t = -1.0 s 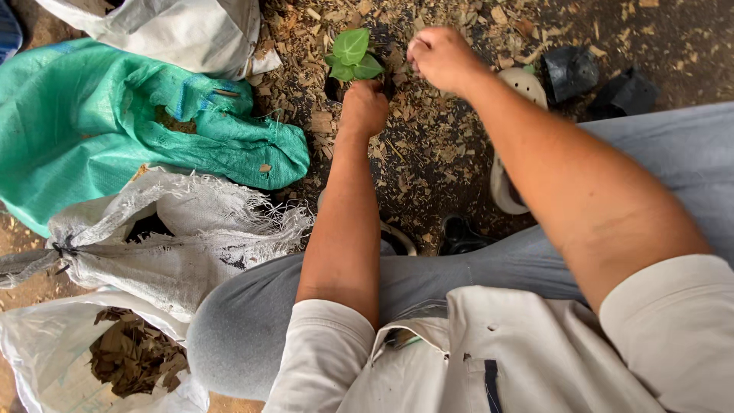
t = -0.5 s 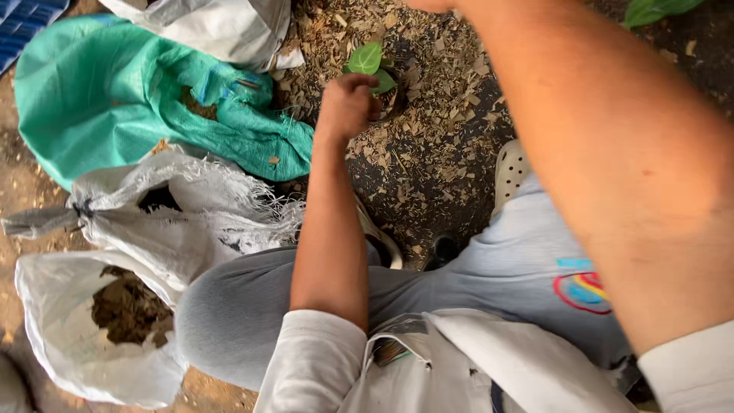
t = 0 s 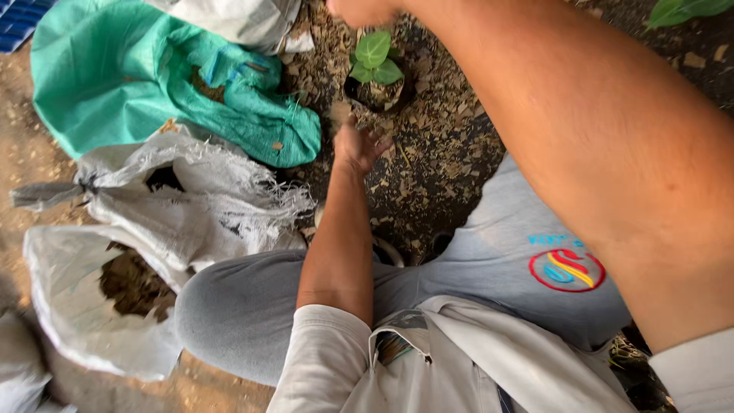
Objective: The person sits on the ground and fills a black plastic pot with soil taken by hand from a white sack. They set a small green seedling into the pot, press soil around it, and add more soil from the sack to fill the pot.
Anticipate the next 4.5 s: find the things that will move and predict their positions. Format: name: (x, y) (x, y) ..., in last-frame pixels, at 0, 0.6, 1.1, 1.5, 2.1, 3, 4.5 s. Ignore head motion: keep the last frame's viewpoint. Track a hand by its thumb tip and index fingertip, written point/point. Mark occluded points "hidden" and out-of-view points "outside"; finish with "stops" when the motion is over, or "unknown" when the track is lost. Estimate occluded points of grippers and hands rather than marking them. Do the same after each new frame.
black plastic pot: (375, 88) (410, 54) (401, 34) (397, 31) (412, 38) (416, 41) (396, 69)
small green seedling: (374, 59) (414, 5) (413, 0) (412, 4) outside (423, 5) (348, 72)
left hand: (350, 111)/(353, 110) (400, 77)/(432, 65) (391, 36)/(378, 47) (387, 34)/(388, 40) (396, 77)/(417, 62) (402, 69)/(418, 61) (409, 90)/(398, 90)

